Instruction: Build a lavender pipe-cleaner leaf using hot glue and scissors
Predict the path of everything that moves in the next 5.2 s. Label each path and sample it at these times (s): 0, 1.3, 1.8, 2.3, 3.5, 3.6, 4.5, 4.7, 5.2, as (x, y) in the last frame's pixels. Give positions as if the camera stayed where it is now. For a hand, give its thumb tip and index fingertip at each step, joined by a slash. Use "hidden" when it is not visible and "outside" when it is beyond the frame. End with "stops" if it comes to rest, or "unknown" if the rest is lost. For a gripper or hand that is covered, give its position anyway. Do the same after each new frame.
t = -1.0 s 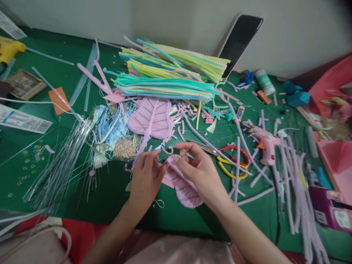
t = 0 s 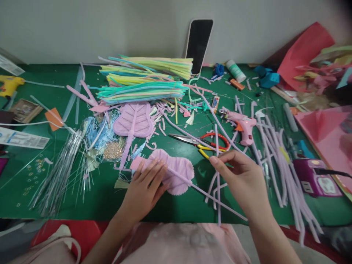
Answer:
lavender pipe-cleaner leaf: (173, 172) (171, 169) (172, 168) (172, 171) (168, 170) (168, 170) (164, 169) (163, 169) (173, 172)
left hand: (165, 184)/(169, 168) (184, 200)/(182, 174) (183, 199)/(182, 174) (161, 179)/(167, 165) (151, 164)/(150, 155) (150, 164)/(150, 155) (147, 165)/(149, 156) (147, 165)/(149, 156) (164, 184)/(164, 166)
right hand: (211, 156)/(215, 165) (190, 181)/(185, 184) (189, 183)/(188, 176) (209, 175)/(205, 180) (182, 177)/(180, 177) (181, 176)/(179, 177) (170, 169)/(167, 170) (166, 167)/(163, 169) (193, 158)/(189, 151)

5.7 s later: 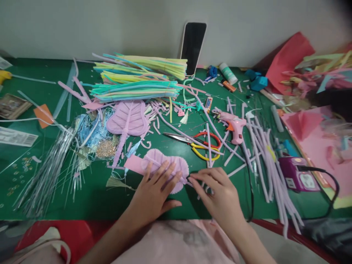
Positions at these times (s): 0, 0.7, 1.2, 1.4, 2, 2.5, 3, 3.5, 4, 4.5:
lavender pipe-cleaner leaf: (166, 169) (167, 171) (161, 170) (155, 167) (160, 115) (157, 109) (177, 85) (178, 89) (179, 95) (186, 106)
left hand: (181, 202)/(182, 174) (155, 162)/(150, 146) (151, 150)/(142, 134) (149, 139)/(142, 125) (165, 121)/(161, 118) (164, 116)/(160, 109) (187, 104)/(178, 85) (189, 107)/(179, 89) (186, 108)/(179, 93) (190, 122)/(183, 108)
right hand: (193, 178)/(191, 176) (209, 168)/(204, 165) (188, 170)/(185, 157) (179, 173)/(175, 159) (178, 123)/(177, 122) (195, 112)/(187, 116) (189, 126)/(183, 135) (181, 120)/(180, 132) (177, 122)/(178, 133) (184, 131)/(182, 137)

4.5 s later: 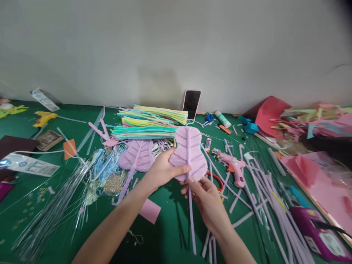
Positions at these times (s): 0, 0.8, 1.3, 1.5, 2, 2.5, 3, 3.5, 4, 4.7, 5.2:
lavender pipe-cleaner leaf: (189, 153) (191, 154) (154, 132) (157, 134) (159, 134) (151, 131) (152, 131) (147, 130) (144, 130) (158, 139) (161, 140)
scissors with red and yellow handles: (212, 181) (212, 181) (212, 181) (212, 181) (192, 181) (191, 176) (188, 173) (187, 175) (194, 151) (194, 163) (189, 162)
left hand: (193, 169)/(187, 153) (195, 172)/(189, 175) (158, 138)/(159, 137) (156, 134)/(159, 139) (158, 136)/(162, 138) (152, 133)/(153, 139) (151, 133)/(155, 136) (146, 132)/(150, 134) (145, 135)/(144, 134) (158, 142)/(158, 137) (162, 145)/(159, 138)
right hand: (187, 177)/(185, 180) (186, 178)/(185, 181) (216, 181)/(216, 177) (210, 193)/(205, 184) (208, 183)/(203, 180) (205, 178)/(201, 176) (212, 179)/(195, 168) (204, 173)/(198, 170) (207, 170)/(201, 169) (209, 169)/(211, 163) (203, 166)/(203, 159)

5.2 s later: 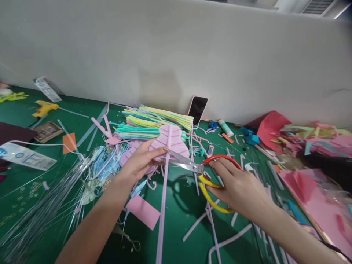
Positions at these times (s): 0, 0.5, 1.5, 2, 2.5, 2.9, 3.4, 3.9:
lavender pipe-cleaner leaf: (169, 144) (171, 145) (165, 140) (157, 127) (177, 143) (173, 151) (169, 158) (164, 156)
scissors with red and yellow handles: (201, 169) (201, 170) (201, 177) (187, 216) (196, 219) stops
left hand: (170, 149)/(167, 142) (174, 149)/(168, 143) (170, 147)/(165, 137) (161, 141)/(150, 124) (179, 164)/(169, 136) (173, 144)/(171, 135) (174, 148)/(167, 138) (169, 149)/(167, 139)
right hand: (211, 174)/(210, 167) (214, 171)/(213, 171) (209, 170)/(214, 177) (200, 229)/(197, 221) (180, 180)/(178, 183) (172, 182)/(173, 187) (166, 184)/(166, 198) (163, 180)/(171, 184)

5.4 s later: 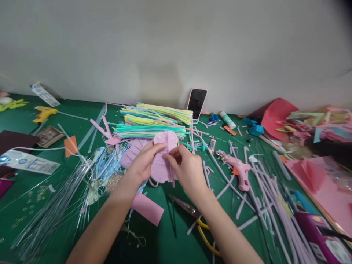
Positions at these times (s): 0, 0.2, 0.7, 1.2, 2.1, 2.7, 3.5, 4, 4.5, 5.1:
lavender pipe-cleaner leaf: (164, 156) (162, 157) (160, 157) (160, 158) (164, 160) (165, 161) (161, 176) (165, 176) (168, 172) (170, 176)
pink hot glue gun: (240, 169) (240, 169) (240, 169) (240, 169) (240, 169) (240, 169) (242, 166) (257, 164) (227, 174) (192, 168)
left hand: (170, 146)/(170, 141) (171, 144)/(170, 138) (170, 144)/(169, 140) (169, 143)/(168, 140) (171, 144)/(168, 140) (167, 141)/(168, 140) (158, 151)/(159, 150) (160, 155)/(164, 154) (159, 153)/(166, 154) (163, 157)/(165, 166)
right hand: (167, 155)/(169, 157) (165, 156)/(167, 158) (164, 156)/(163, 158) (162, 159)/(160, 160) (167, 141)/(166, 140) (180, 130)/(178, 130) (226, 169)/(233, 174) (244, 165)/(252, 171) (212, 174)/(209, 182) (184, 171)/(188, 180)

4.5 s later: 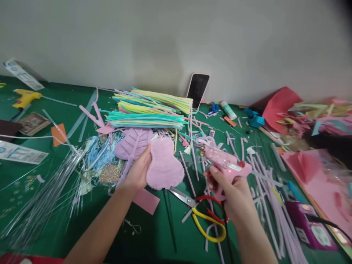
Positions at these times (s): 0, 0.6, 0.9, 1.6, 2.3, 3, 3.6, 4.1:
pink hot glue gun: (228, 166) (189, 160) (188, 159) (187, 160) (186, 164) (184, 169) (184, 175) (185, 180)
left hand: (155, 144)/(162, 145) (159, 148)/(160, 157) (160, 148)/(159, 160) (159, 148)/(161, 157) (156, 148)/(157, 157) (153, 147)/(156, 156) (152, 147)/(155, 156) (151, 147)/(157, 153)
right hand: (210, 166)/(205, 174) (180, 162)/(185, 172) (179, 163)/(181, 167) (180, 165)/(183, 169) (180, 169)/(185, 175) (180, 174)/(184, 180) (181, 180)/(181, 184) (182, 185)/(188, 192)

